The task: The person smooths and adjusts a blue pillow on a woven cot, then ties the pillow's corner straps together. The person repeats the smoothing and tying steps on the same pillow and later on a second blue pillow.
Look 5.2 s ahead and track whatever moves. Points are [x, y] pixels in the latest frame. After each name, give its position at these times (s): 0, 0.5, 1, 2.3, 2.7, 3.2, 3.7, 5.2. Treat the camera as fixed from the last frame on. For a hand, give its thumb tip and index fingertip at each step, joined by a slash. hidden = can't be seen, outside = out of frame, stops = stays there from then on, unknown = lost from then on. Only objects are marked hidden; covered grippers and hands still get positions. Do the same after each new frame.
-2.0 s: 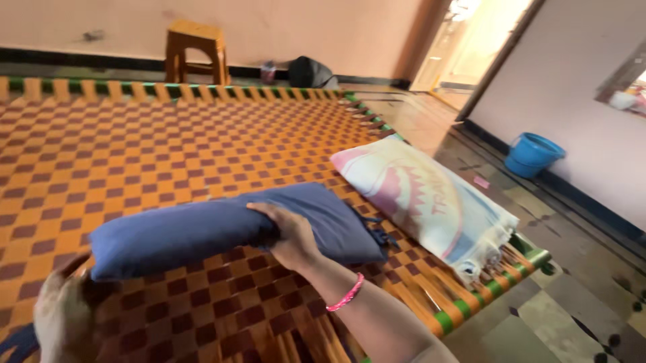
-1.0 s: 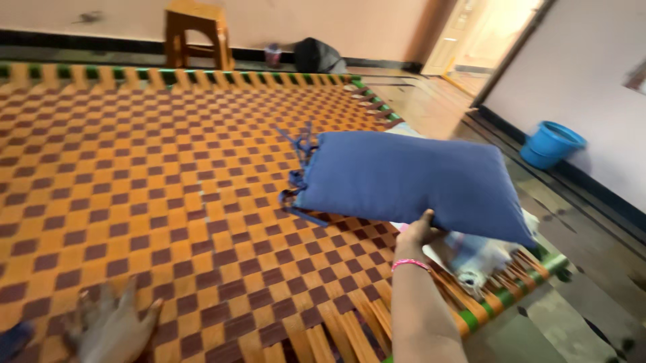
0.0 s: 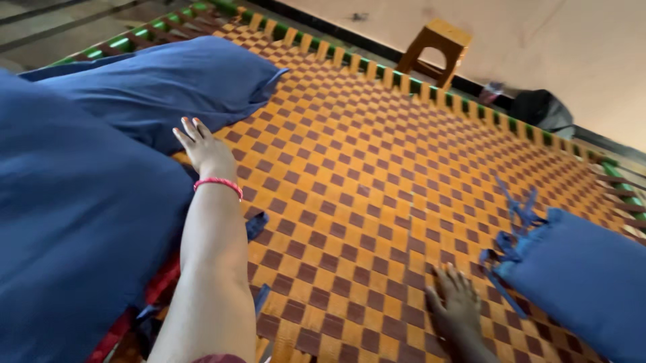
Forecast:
blue pillow with pink patterned insert: [151, 86] [174, 84] [201, 88] [420, 266] [451, 299] [455, 304] [461, 297] [454, 317]
left hand: [220, 150]/[207, 141] [213, 145]/[201, 131] [209, 138]/[217, 128] [327, 246]/[307, 240] [314, 259]/[289, 239] [293, 289]/[291, 263] [350, 177]/[323, 178] [424, 279]/[423, 245]
right hand: [428, 290]/[440, 268] [427, 289]/[438, 267] [426, 292]/[438, 269] [557, 321]/[566, 307] [593, 346]/[596, 340] [422, 301]/[425, 275] [431, 305]/[430, 284] [546, 323]/[554, 304]

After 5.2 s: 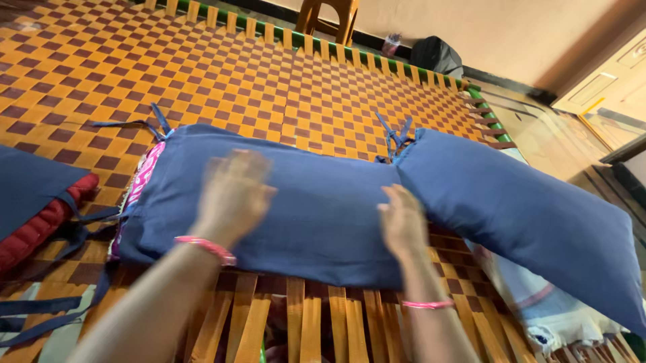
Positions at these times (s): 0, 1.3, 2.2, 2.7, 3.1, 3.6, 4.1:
left hand: [269, 190]/[264, 161] [333, 248]/[335, 206] [364, 215]/[356, 230] [360, 205]/[345, 212] [369, 226]/[353, 228] [357, 241]/[362, 233] [381, 230]/[376, 230]
right hand: [383, 205]/[387, 188] [370, 250]/[376, 202] [388, 212]/[391, 235] [377, 211]/[384, 226] [370, 216]/[373, 227] [400, 195]/[397, 214] [378, 213]/[381, 223]

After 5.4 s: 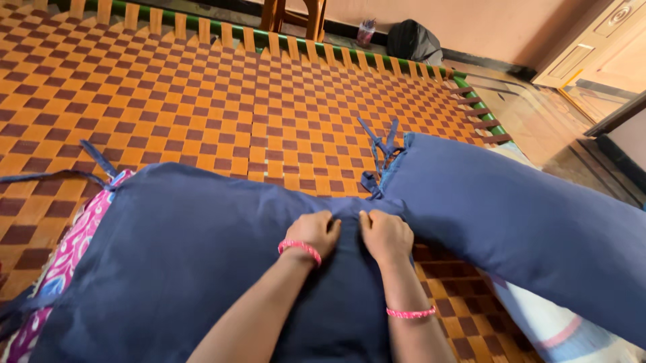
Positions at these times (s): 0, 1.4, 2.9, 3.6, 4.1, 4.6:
blue pillow with pink patterned insert: [217, 272] [229, 261] [237, 260] [254, 250] [233, 247] [247, 254]
left hand: [338, 223]/[329, 226] [271, 152]/[263, 158] [177, 165]/[168, 177] [164, 171]/[155, 188] [159, 184]/[149, 200] [160, 189]/[150, 201]
right hand: [362, 212]/[371, 225] [347, 198]/[360, 200] [188, 215]/[213, 221] [179, 227]/[206, 235] [152, 243]/[182, 247] [213, 350]/[183, 300]

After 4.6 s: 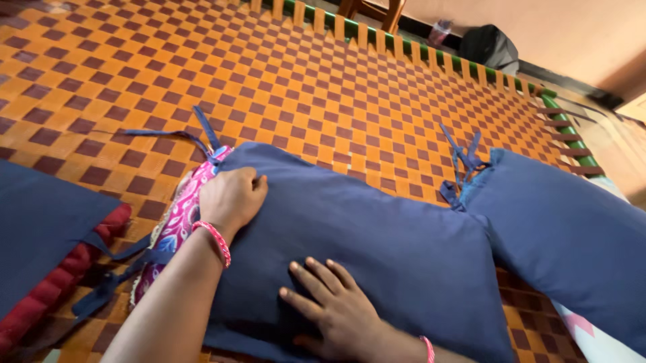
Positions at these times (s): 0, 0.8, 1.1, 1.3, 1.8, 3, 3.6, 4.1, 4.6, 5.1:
blue pillow with pink patterned insert: [338, 257] [331, 207] [336, 208] [328, 205] [334, 197] [425, 330] [410, 334] outside outside outside
left hand: [264, 177]/[252, 187] [264, 269]/[282, 183] [258, 266]/[280, 182] [259, 262]/[269, 178] [275, 247]/[304, 214] outside/[521, 290] outside/[532, 332] outside/[489, 320] [344, 332]/[356, 278] [408, 286]/[411, 286]
right hand: [299, 343]/[281, 291] [297, 273]/[295, 226] [364, 291]/[359, 249] [430, 294]/[440, 257] [459, 257]/[448, 234] [637, 354]/[636, 323] [642, 340]/outside [542, 362]/[583, 331] [607, 345]/[634, 336] [531, 327]/[546, 256]

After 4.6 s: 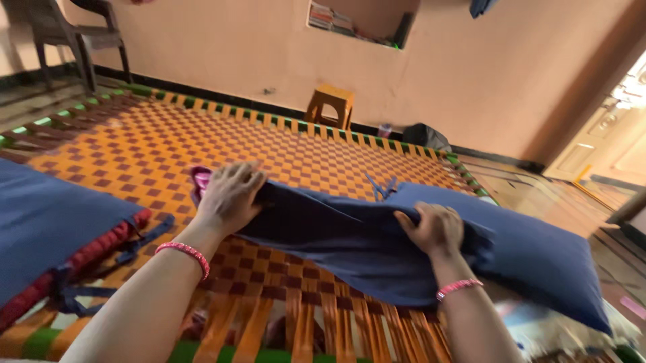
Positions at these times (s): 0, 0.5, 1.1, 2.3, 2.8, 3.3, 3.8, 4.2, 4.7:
blue pillow with pink patterned insert: [338, 237] [346, 231] [350, 232] [359, 238] [344, 232] [343, 229] [329, 228] [315, 212] [305, 220]
left hand: [264, 204]/[264, 175] [285, 178]/[283, 172] [262, 176]/[258, 168] [297, 181]/[272, 190] [313, 176]/[302, 176] [344, 190]/[321, 187] [366, 230]/[372, 198] [306, 197]/[305, 180] [274, 202]/[286, 179]
right hand: [396, 213]/[417, 214] [368, 217]/[375, 189] [358, 207]/[339, 187] [299, 198]/[298, 197] [331, 213]/[345, 197] [373, 220]/[387, 201] [433, 249]/[439, 209] [450, 235]/[464, 209] [424, 237]/[423, 202]

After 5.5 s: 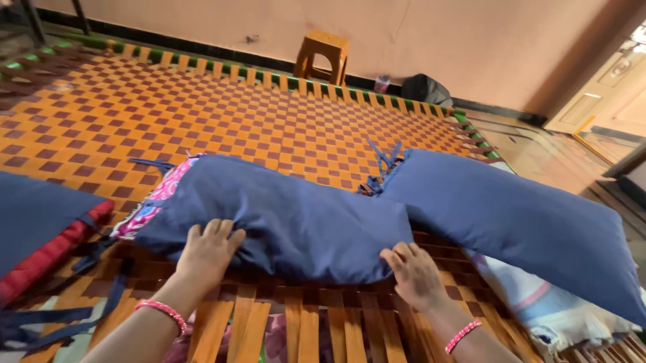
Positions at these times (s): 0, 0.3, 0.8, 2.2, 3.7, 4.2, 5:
blue pillow with pink patterned insert: [273, 220] [274, 222] [288, 205] [270, 225] [300, 216] [298, 222] [299, 235]
left hand: [227, 256]/[241, 233] [356, 269]/[353, 232] [380, 254]/[376, 223] [416, 173]/[391, 158] [286, 246]/[301, 221] [241, 214]/[218, 190] [197, 189]/[183, 185]
right hand: [397, 273]/[383, 254] [399, 243]/[406, 231] [393, 211]/[398, 202] [393, 220]/[399, 206] [396, 249]/[369, 223] [290, 276]/[273, 231] [213, 280]/[192, 240]

